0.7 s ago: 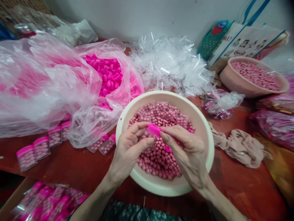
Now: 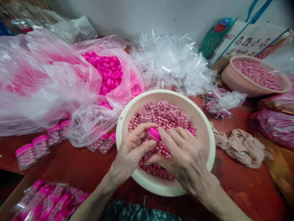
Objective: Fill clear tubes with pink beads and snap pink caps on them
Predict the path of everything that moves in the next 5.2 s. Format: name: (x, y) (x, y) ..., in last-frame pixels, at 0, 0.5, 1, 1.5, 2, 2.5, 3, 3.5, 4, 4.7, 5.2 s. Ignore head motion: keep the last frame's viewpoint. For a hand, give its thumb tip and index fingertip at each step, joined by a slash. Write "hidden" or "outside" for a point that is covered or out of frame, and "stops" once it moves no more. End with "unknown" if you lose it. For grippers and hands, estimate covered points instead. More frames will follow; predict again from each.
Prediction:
clear tube of pink beads: (150, 139) (153, 143) (154, 147) (151, 142) (152, 140) (153, 143) (150, 141) (152, 141) (150, 139) (143, 136) (147, 136)
pink cap: (154, 134) (159, 140) (159, 144) (159, 138) (161, 138) (162, 141) (157, 137) (161, 139) (156, 136) (150, 132) (155, 130)
pink cap: hidden hidden hidden hidden hidden hidden hidden (177, 135) (190, 147) stops
left hand: (158, 142)/(159, 127) (160, 147)/(162, 129) (160, 152)/(162, 129) (162, 144)/(161, 134) (163, 144)/(160, 134) (161, 145)/(162, 148) (159, 141)/(158, 148) (160, 142)/(162, 141) (158, 139)/(155, 146) (152, 136)/(154, 127) (155, 138)/(154, 121)
right hand: (154, 151)/(157, 132) (148, 160)/(159, 145) (145, 160)/(158, 151) (164, 147)/(155, 130) (166, 146)/(157, 129) (166, 149)/(157, 132) (165, 150)/(154, 130) (174, 140)/(173, 130) (146, 152)/(153, 138) (145, 145)/(149, 138) (146, 150)/(154, 130)

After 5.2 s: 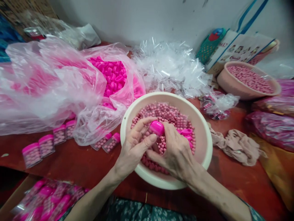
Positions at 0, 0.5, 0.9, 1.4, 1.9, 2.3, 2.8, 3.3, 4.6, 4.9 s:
clear tube of pink beads: (149, 133) (150, 140) (148, 137) (149, 137) (128, 144) (102, 153) hidden hidden (112, 140) (112, 140)
pink cap: (157, 128) (157, 134) (154, 133) (145, 127) (152, 137) (102, 145) (114, 130) hidden (118, 132) (118, 132)
clear tube of pink beads: hidden hidden hidden hidden hidden (148, 118) (148, 118) (147, 117) (161, 140) (160, 138)
pink cap: hidden hidden hidden hidden hidden hidden (177, 135) (180, 131) (165, 130) (166, 130)
pink cap: (188, 140) (188, 140) (188, 140) (188, 140) (188, 140) (188, 140) (188, 140) (184, 146) (185, 138) (185, 142)
left hand: (157, 135)/(156, 119) (162, 143)/(160, 130) (159, 141)/(152, 124) (135, 121)/(155, 120) (149, 131)/(156, 137) (107, 145)/(113, 128) (118, 141)/(118, 130) (146, 119)/(147, 114) (163, 139)/(167, 116) (160, 138)/(163, 113)
right hand: (149, 146)/(156, 128) (149, 146)/(160, 147) (151, 143)/(154, 132) (154, 151)/(150, 134) (157, 148)/(152, 128) (176, 133)/(178, 118) (190, 146)/(181, 136) (180, 131)/(180, 136) (174, 134)/(172, 131) (174, 137)/(169, 128)

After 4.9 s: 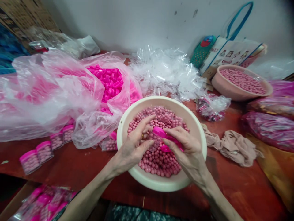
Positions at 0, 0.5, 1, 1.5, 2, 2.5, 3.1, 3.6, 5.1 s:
clear tube of pink beads: (155, 141) (154, 140) (147, 141) (146, 139) (146, 138) (144, 144) (146, 138) (144, 138) (110, 150)
pink cap: (159, 132) (161, 137) (154, 139) (151, 135) (150, 133) (148, 136) (150, 134) (148, 132) (113, 141)
pink cap: (175, 143) hidden hidden hidden hidden hidden (165, 130) (182, 145) (182, 145)
left hand: (154, 140)/(156, 117) (153, 143)/(163, 123) (157, 147)/(158, 136) (153, 142)/(154, 138) (154, 139)/(155, 127) (154, 141)/(152, 135) (154, 139)/(154, 125) (150, 137)/(153, 124) (109, 142)/(104, 130)
right hand: (167, 139)/(162, 130) (167, 138)/(162, 139) (159, 140)/(154, 144) (158, 144)/(151, 138) (141, 153)/(156, 145) (156, 144)/(155, 147) (159, 134)/(161, 129) (140, 150)/(151, 137) (179, 126)/(181, 126)

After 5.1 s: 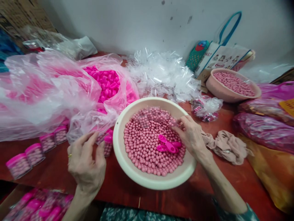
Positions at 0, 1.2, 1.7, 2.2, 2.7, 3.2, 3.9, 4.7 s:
clear tube of pink beads: (174, 123) (148, 139) (150, 143) (149, 147) (151, 148) (146, 143) (146, 143) (149, 144)
pink cap: hidden (169, 138) (161, 138) (155, 141) (156, 143) (152, 139) (152, 139) (156, 141)
pink cap: (176, 145) (177, 127) (176, 142) hidden hidden hidden hidden hidden
left hand: (106, 142)/(101, 130) (154, 143)/(154, 138) (156, 147)/(159, 141) (157, 151)/(160, 150) (156, 154)/(159, 153) (154, 146)/(155, 145) (153, 146)/(154, 145) (155, 149)/(158, 142)
right hand: (175, 126)/(176, 126) (170, 136)/(170, 133) (166, 144)/(164, 138) (165, 151)/(157, 139) (166, 148)/(160, 137) (158, 145)/(157, 133) (160, 147)/(156, 134) (167, 154)/(159, 140)

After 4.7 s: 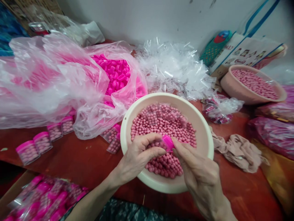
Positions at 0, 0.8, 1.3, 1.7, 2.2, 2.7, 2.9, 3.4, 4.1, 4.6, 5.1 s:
clear tube of pink beads: (160, 145) (161, 148) (160, 149) (157, 143) (155, 143) (155, 142) (157, 139) (156, 142) (155, 138) (151, 142) (160, 144)
pink cap: (168, 142) (170, 146) (170, 150) (166, 142) (164, 142) (162, 139) (164, 136) (162, 139) (163, 134) (157, 139) (170, 139)
left hand: (167, 151)/(169, 143) (169, 153)/(171, 144) (172, 158)/(175, 155) (166, 148)/(167, 148) (164, 145)/(163, 149) (163, 142)/(163, 145) (164, 140)/(166, 141) (162, 141)/(162, 145) (162, 140)/(162, 124) (160, 142)/(163, 133) (169, 148)/(167, 143)
right hand: (179, 157)/(173, 142) (179, 159)/(177, 147) (183, 162)/(177, 149) (175, 155)/(170, 139) (178, 158)/(170, 139) (173, 154)/(167, 136) (172, 148)/(167, 135) (168, 152)/(167, 138) (157, 153)/(163, 126) (159, 146)/(158, 147) (182, 114)/(160, 124)

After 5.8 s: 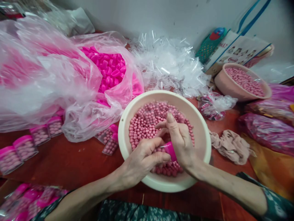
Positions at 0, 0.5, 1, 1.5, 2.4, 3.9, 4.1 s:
clear tube of pink beads: (162, 152) (162, 154) (162, 141) (157, 143) (162, 145) (164, 144) (162, 147)
pink cap: (171, 151) (172, 153) (164, 130) (158, 134) (167, 139) (171, 137) (171, 143)
left hand: (174, 155)/(166, 159) (175, 158)/(165, 161) (167, 140)/(166, 126) (163, 140)/(163, 131) (170, 149)/(169, 135) (170, 149)/(173, 143) (170, 151)/(170, 151)
right hand: (168, 117)/(154, 127) (167, 120)/(154, 129) (161, 150)/(165, 125) (154, 152)/(157, 142) (167, 141)/(162, 142) (170, 144)/(169, 138) (170, 148)/(168, 144)

